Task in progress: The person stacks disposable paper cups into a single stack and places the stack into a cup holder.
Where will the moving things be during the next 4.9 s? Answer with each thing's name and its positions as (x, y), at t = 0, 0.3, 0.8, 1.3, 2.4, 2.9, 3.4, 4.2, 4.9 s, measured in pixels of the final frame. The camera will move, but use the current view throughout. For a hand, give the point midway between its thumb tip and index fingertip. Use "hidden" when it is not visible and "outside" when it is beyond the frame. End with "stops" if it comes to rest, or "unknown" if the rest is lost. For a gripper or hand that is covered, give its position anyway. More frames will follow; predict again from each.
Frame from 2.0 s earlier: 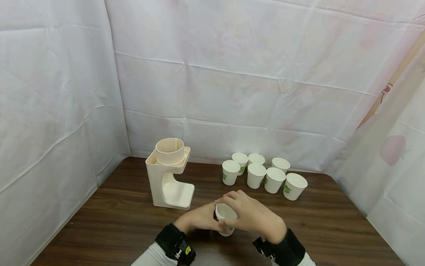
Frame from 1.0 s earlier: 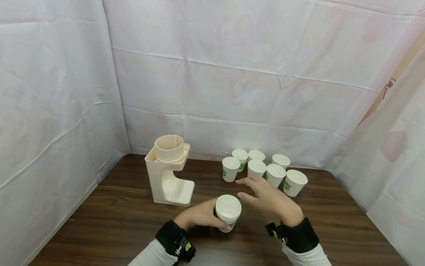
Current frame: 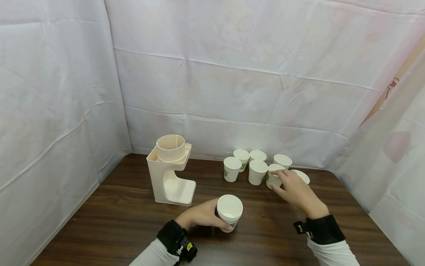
white paper cup with green logo: (301, 178) (301, 178) (293, 184) (294, 185) (298, 186) (295, 187) (288, 186) (266, 185) (245, 191)
right hand: (271, 180) (279, 178) (287, 178) (291, 179) (294, 180) (289, 179) (280, 179) (260, 179) (240, 186)

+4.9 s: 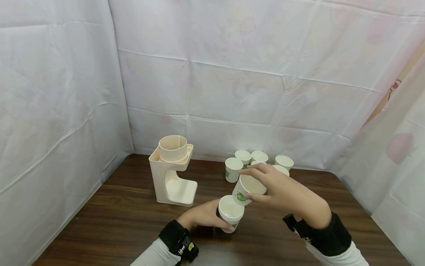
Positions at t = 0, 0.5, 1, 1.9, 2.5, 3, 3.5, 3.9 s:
white paper cup with green logo: (248, 191) (237, 198) (232, 205) (230, 211) (230, 210) (231, 206) stops
right hand: (242, 186) (231, 195) (225, 204) (222, 212) (221, 210) (224, 201) (227, 182) (228, 174)

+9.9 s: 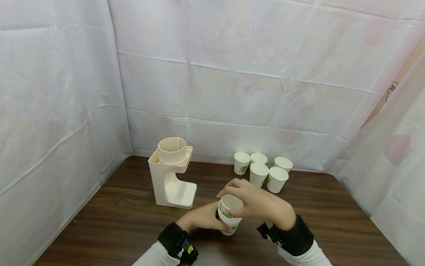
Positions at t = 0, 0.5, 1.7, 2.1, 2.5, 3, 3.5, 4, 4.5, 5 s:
right hand: (221, 207) (220, 213) (222, 203) (234, 189) (255, 174) (268, 172) (270, 173) (272, 173) (272, 177) (271, 179)

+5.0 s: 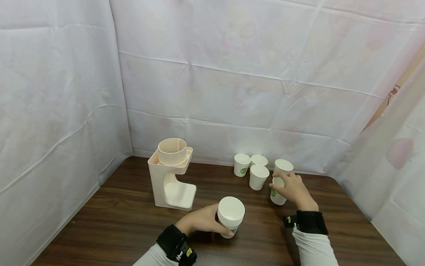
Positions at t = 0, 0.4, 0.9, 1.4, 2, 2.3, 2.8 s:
white paper cup with green logo: (279, 191) (280, 189) (277, 185) (272, 183) (259, 186) (252, 190) (242, 196)
right hand: (272, 181) (273, 179) (270, 176) (265, 174) (254, 179) (247, 183) (232, 193)

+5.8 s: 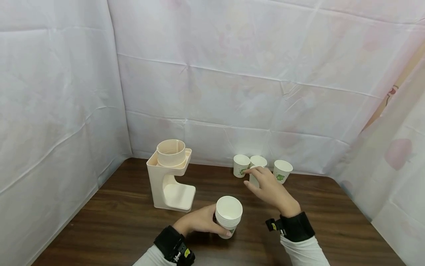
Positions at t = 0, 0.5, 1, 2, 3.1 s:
white paper cup with green logo: (256, 177) (256, 177) (256, 179) (255, 179) (255, 187)
right hand: (244, 179) (250, 174) (252, 172) (251, 172) (249, 179)

